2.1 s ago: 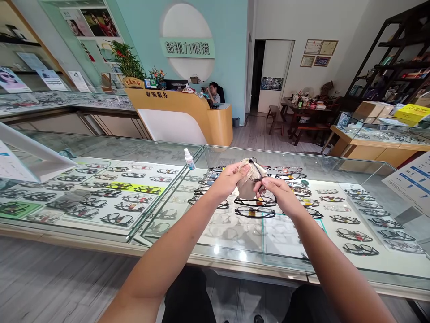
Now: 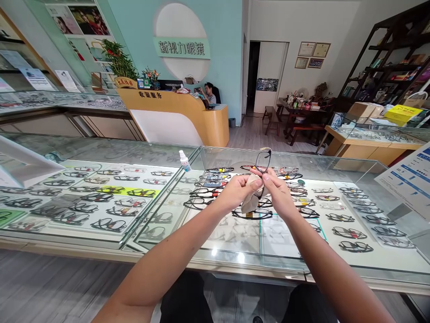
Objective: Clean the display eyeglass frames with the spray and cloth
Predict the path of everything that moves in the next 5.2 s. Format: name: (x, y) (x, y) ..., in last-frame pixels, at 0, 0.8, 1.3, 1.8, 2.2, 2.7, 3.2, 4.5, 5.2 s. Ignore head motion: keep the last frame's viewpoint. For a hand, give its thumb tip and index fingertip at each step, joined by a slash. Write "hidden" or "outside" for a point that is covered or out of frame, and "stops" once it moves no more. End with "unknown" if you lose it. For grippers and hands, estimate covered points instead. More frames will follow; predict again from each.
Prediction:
beige cleaning cloth: (251, 195) (253, 185) (253, 195) (255, 188) (251, 184) (263, 236) (266, 242) stops
black eyeglasses with yellow temple tag: (262, 170) (264, 169) (266, 171) (267, 169) (277, 166) (282, 166) (278, 167) (251, 161) (253, 164)
left hand: (265, 182)/(254, 192) (264, 178)/(261, 181) (266, 187)/(264, 189) (262, 177)/(261, 185) (251, 166)/(252, 178) (277, 228)/(275, 226) (266, 196)/(259, 200) (246, 166)/(228, 154) (250, 168)/(232, 159)
right hand: (263, 175)/(250, 178) (262, 176)/(250, 186) (268, 171)/(254, 171) unknown

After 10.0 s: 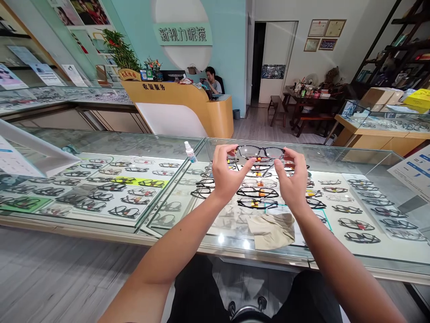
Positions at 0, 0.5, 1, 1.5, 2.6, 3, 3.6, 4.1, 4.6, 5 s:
black eyeglasses with yellow temple tag: (261, 153) (262, 152) (261, 152) (263, 153) (262, 153) (265, 156) (268, 160) (258, 160) stops
left hand: (254, 158)/(238, 148) (254, 158)/(239, 146) (254, 159)/(236, 145) (255, 160)/(237, 145) (257, 161)/(238, 146) (256, 160)/(243, 146) (260, 164)/(248, 149) stops
right hand: (277, 161)/(283, 150) (278, 161)/(285, 148) (277, 163)/(286, 148) (289, 160)/(288, 152) (288, 157)/(289, 150) (290, 156)/(286, 152) (293, 159)/(288, 151) (269, 167)/(267, 171) (269, 167)/(266, 172) (267, 169)/(264, 170)

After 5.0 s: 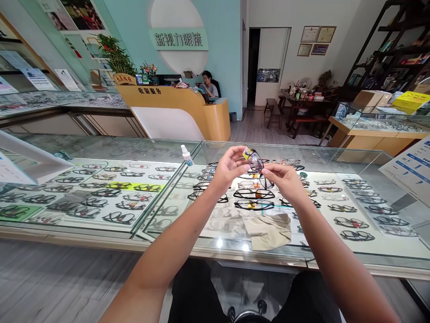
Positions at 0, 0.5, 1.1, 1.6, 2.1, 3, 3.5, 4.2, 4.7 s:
black eyeglasses with yellow temple tag: (255, 163) (258, 161) (243, 144) (225, 158) stops
white drawer with wooden front: hidden hidden hidden hidden hidden (217, 290) (252, 273) (237, 269) (243, 289)
left hand: (251, 166)/(245, 151) (262, 171)/(260, 172) (241, 148)/(238, 152) (225, 157)/(226, 156) (224, 159)/(225, 157) (155, 236)/(157, 239) (231, 258)/(230, 260) (233, 279)/(231, 284) outside
right hand: (262, 171)/(259, 172) (261, 171)/(257, 166) (271, 166)/(268, 159) (272, 164)/(270, 160) (272, 164)/(269, 161) (271, 169)/(269, 166) (341, 227)/(331, 221) (414, 301)/(404, 289) (345, 221)/(349, 207)

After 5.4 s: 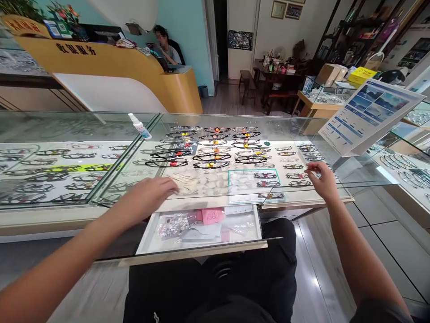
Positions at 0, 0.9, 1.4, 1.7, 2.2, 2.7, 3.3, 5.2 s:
beige cleaning cloth: (183, 184) (153, 185) stops
thin dark eyeglasses: (246, 130) (246, 130) (246, 130) (246, 130) (247, 129) (247, 124) (248, 226) hidden
left hand: (175, 193)/(178, 196) (208, 168)/(205, 165) (226, 161)/(223, 160) (236, 153)/(233, 152) (244, 127)/(244, 126) (245, 125)/(245, 126) (238, 221)/(237, 223) unknown
right hand: (309, 175)/(306, 168) (312, 187)/(309, 187) (313, 192)/(310, 194) (312, 191)/(310, 193) (307, 173)/(309, 169) (306, 172)/(309, 170) (300, 172)/(305, 167) (304, 167)/(304, 167)

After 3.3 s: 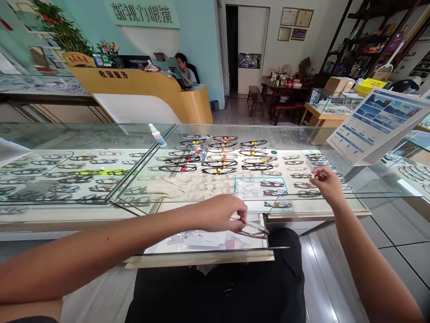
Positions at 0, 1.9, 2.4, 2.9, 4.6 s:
thin dark eyeglasses: (252, 231) hidden (250, 155) stops
black eyeglasses with yellow bridge tag: (253, 144) (253, 144) (253, 144) (253, 144) (254, 216)
right hand: (308, 179)/(313, 174) (311, 174)/(312, 174) (311, 173)/(313, 171) (309, 176)/(311, 172) (293, 148)/(289, 146)

